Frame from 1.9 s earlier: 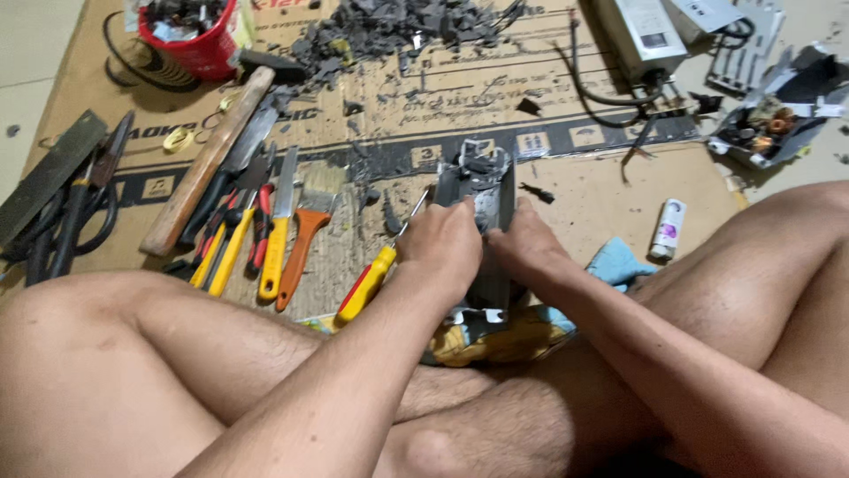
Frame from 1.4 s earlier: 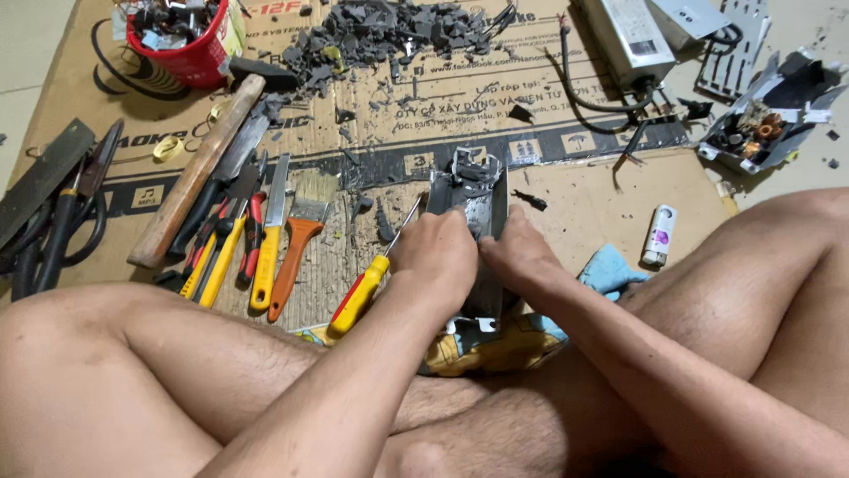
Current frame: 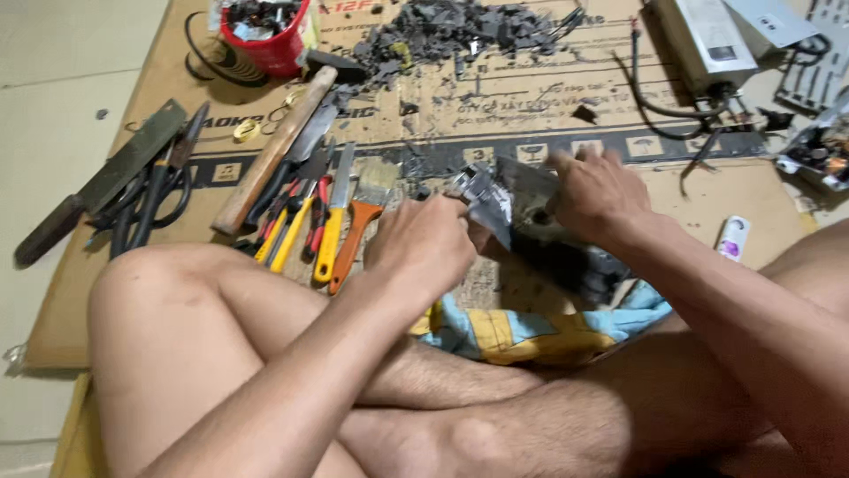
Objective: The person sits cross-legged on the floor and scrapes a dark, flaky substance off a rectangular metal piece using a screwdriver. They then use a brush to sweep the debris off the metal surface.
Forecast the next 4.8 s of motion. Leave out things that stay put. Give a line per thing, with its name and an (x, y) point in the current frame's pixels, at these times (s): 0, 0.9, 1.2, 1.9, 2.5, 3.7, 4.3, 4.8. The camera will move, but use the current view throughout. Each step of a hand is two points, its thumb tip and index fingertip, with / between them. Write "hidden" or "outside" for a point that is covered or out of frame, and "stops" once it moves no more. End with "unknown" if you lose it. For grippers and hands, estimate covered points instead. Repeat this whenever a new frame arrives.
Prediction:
rectangular metal casing with dark flaky coating: (547, 228) (578, 220) (573, 229) (575, 232) (573, 241) (566, 248) (573, 246) (569, 252)
left hand: (461, 232)/(473, 239) (435, 255)/(447, 248) (452, 260)/(464, 262) (463, 263)/(463, 263) (470, 252)/(466, 256) (451, 256)/(454, 266) (459, 269)/(461, 279) (444, 253)/(447, 259)
right hand: (554, 207)/(547, 170) (507, 266)/(522, 177) (509, 272)/(520, 186) (496, 275)/(520, 195) (494, 283)/(516, 201) (485, 284)/(513, 208) (480, 287)/(518, 206) (474, 288)/(519, 216)

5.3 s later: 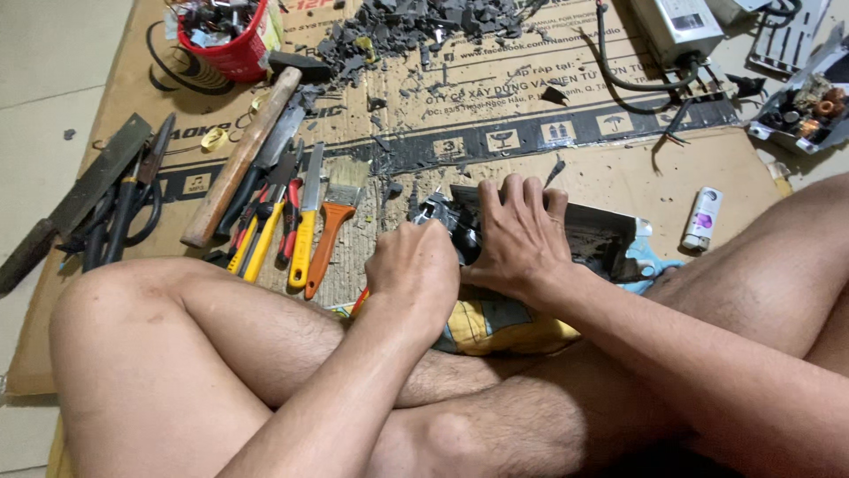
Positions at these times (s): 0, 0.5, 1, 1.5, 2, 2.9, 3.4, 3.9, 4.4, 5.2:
left hand: (425, 259)/(434, 263) (421, 256)/(429, 258) (432, 235)/(431, 244) (417, 235)/(415, 237) (425, 224)/(419, 223) (416, 231)/(417, 231) (416, 242)/(415, 241) (426, 229)/(423, 230) (429, 238)/(426, 238) (426, 236)/(423, 247)

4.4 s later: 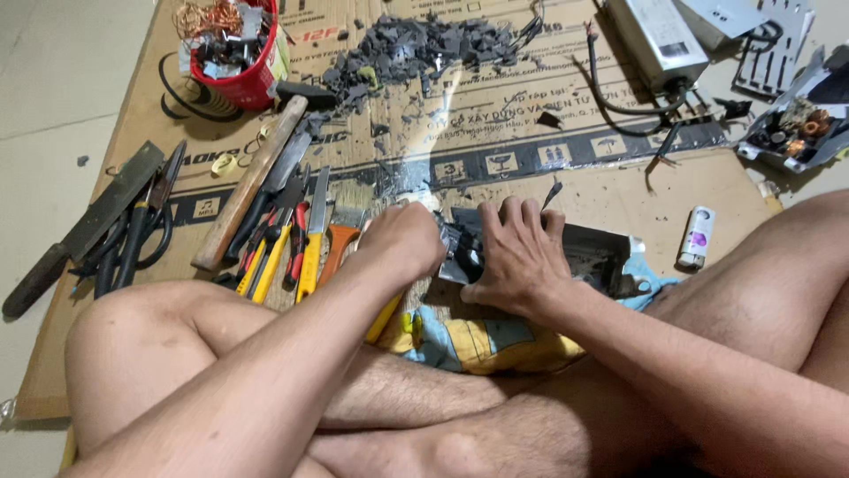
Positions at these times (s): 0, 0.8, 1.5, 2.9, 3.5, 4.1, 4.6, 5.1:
left hand: (431, 259)/(428, 259) (427, 257)/(425, 268) (426, 252)/(423, 257) (433, 252)/(432, 256) (426, 253)/(424, 257) (416, 255)/(410, 259) (424, 254)/(412, 255) (421, 249)/(416, 246)

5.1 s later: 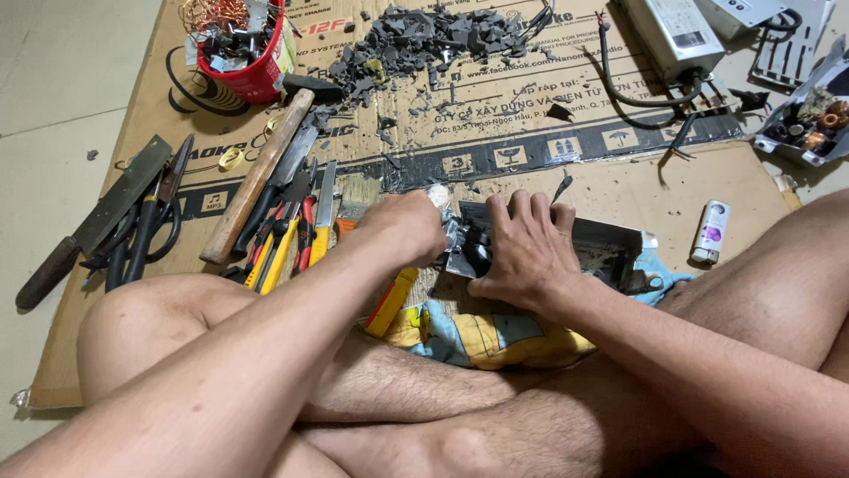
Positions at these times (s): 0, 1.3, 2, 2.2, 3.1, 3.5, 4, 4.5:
left hand: (429, 245)/(424, 241) (436, 247)/(431, 253) (436, 244)/(432, 251) (430, 241)/(428, 249) (435, 248)/(432, 254) (435, 250)/(428, 255) (436, 258)/(441, 248) (424, 252)/(425, 254)

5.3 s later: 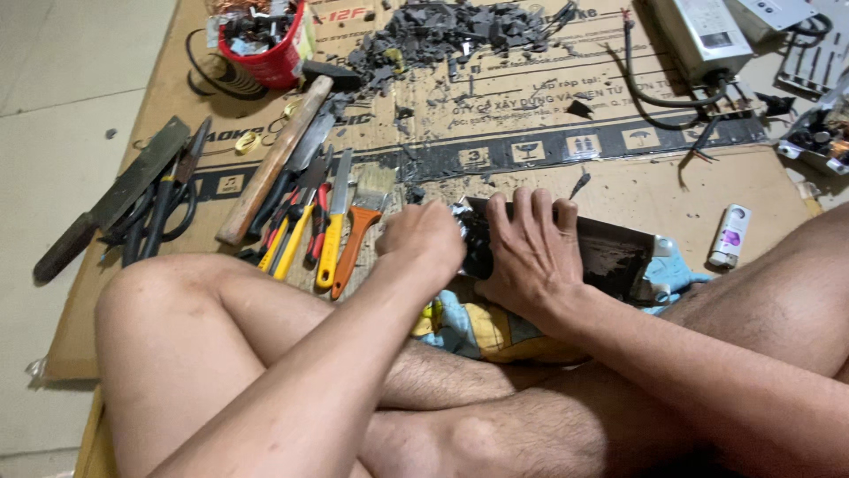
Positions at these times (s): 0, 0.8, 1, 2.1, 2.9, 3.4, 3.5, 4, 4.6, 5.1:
left hand: (441, 243)/(440, 251) (442, 239)/(439, 249) (442, 242)/(438, 249) (438, 250)/(440, 253) (439, 251)/(439, 249) (444, 239)/(445, 253) (443, 245)/(440, 254) (445, 244)/(440, 252) (457, 255)/(454, 257) (466, 250)/(460, 260)
right hand: (485, 278)/(501, 204) (488, 276)/(498, 207) (490, 271)/(497, 204) (483, 286)/(501, 206) (491, 287)/(494, 203) (489, 287)/(494, 205) (487, 283)/(495, 204) (483, 287)/(499, 211) stops

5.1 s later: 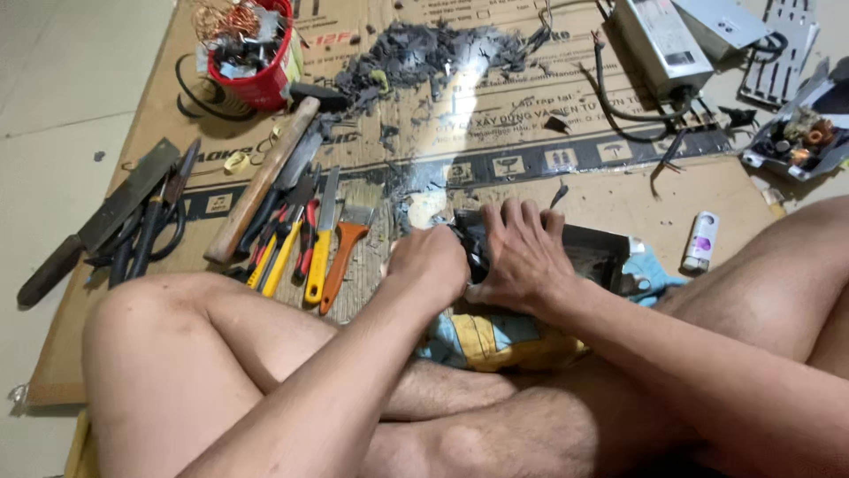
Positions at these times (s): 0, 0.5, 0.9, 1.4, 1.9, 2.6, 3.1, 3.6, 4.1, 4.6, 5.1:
rectangular metal casing with dark flaky coating: (540, 255) (531, 261) (498, 259) (472, 251) (471, 249) (464, 254) (470, 252) (469, 253) (462, 262) stops
left hand: (451, 261)/(447, 271) (454, 260)/(445, 260) (471, 250)/(472, 242) (498, 252)/(490, 249) (484, 239)/(489, 232) (474, 245)/(474, 232) (484, 249)/(502, 269) (486, 245)/(489, 244) (483, 248)/(489, 249) (494, 233)/(497, 233) (485, 232)/(480, 242)
right hand: (466, 300)/(489, 227) (503, 255)/(524, 228) (506, 253)/(503, 249) (470, 258)/(488, 252) (481, 258)/(493, 273) (481, 261)/(495, 280) (484, 258)/(497, 273) (481, 265)/(492, 281) (472, 279)/(484, 289) (480, 265)/(491, 279) (487, 267)/(487, 274)

